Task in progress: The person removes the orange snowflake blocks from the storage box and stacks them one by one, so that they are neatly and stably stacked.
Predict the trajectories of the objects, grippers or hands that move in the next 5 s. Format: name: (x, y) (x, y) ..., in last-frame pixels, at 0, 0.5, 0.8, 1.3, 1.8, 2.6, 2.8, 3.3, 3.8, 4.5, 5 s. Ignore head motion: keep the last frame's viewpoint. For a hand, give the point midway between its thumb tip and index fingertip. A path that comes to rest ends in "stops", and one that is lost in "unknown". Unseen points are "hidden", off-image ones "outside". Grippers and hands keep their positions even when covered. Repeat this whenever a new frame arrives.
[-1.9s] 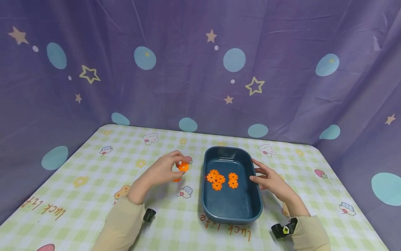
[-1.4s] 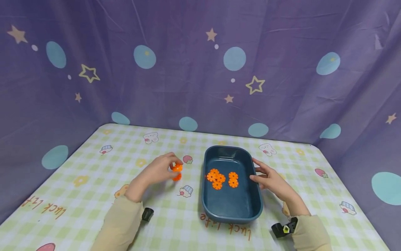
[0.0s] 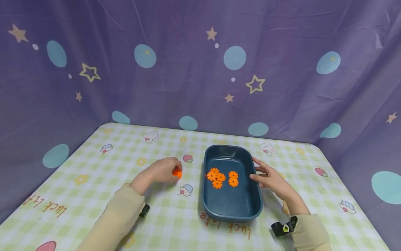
left hand: (174, 176) (174, 176) (174, 176) (178, 171) (190, 165) (217, 169) (222, 173) (230, 180) (231, 183) stops

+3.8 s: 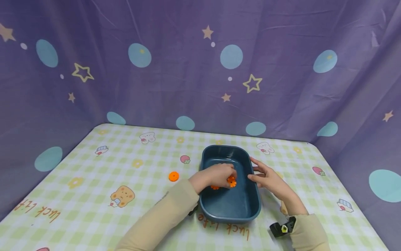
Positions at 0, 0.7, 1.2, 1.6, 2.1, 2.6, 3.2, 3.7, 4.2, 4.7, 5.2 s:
orange snowflake block: (232, 183) (232, 184) (234, 183) (228, 179) (221, 178) (211, 172) (193, 165) (187, 165) (179, 169) (174, 173) (174, 175)
left hand: (229, 184) (229, 186) (231, 184) (227, 181) (219, 180) (209, 174) (190, 167) (184, 167) (177, 171) (172, 175) (171, 176)

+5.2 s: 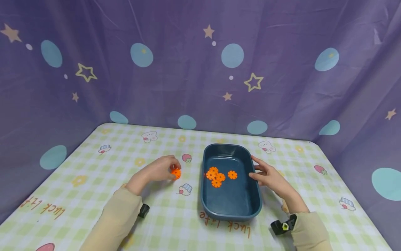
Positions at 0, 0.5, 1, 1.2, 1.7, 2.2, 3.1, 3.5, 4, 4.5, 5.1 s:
orange snowflake block: (232, 174) (232, 174) (232, 174) (232, 174) (232, 174) (232, 174) (232, 174) (232, 178) (231, 181) (233, 177) (223, 168)
left hand: (173, 174) (173, 175) (188, 165) (196, 164) (217, 167) (225, 171) (229, 178) (229, 181) (228, 181) (230, 178) (221, 170)

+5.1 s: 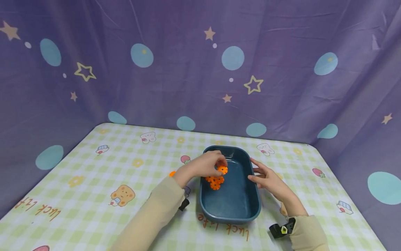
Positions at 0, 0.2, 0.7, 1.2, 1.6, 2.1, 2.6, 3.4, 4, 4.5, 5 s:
orange snowflake block: (222, 169) (217, 168) (207, 165) (191, 167) (180, 170) (174, 172) (175, 174) stops
left hand: (220, 171) (215, 169) (205, 167) (189, 169) (178, 171) (172, 174) (172, 176) (172, 177) (184, 170) (202, 169) (214, 178)

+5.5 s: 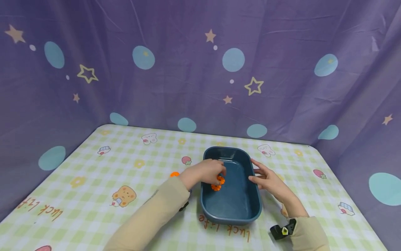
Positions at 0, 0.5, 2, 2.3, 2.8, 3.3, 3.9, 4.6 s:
orange snowflake block: (221, 181) (221, 179) (221, 174) (218, 169) (209, 165) (197, 166) (182, 169) (176, 174)
left hand: (218, 181) (218, 183) (219, 177) (216, 172) (207, 167) (195, 168) (180, 171) (173, 177)

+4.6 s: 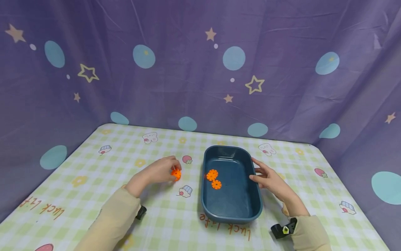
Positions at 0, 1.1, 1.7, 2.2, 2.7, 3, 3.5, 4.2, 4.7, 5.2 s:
left hand: (173, 176) (183, 167) (206, 169) (215, 179) (215, 186) (214, 187) (214, 187) (216, 188) (218, 190) (220, 186)

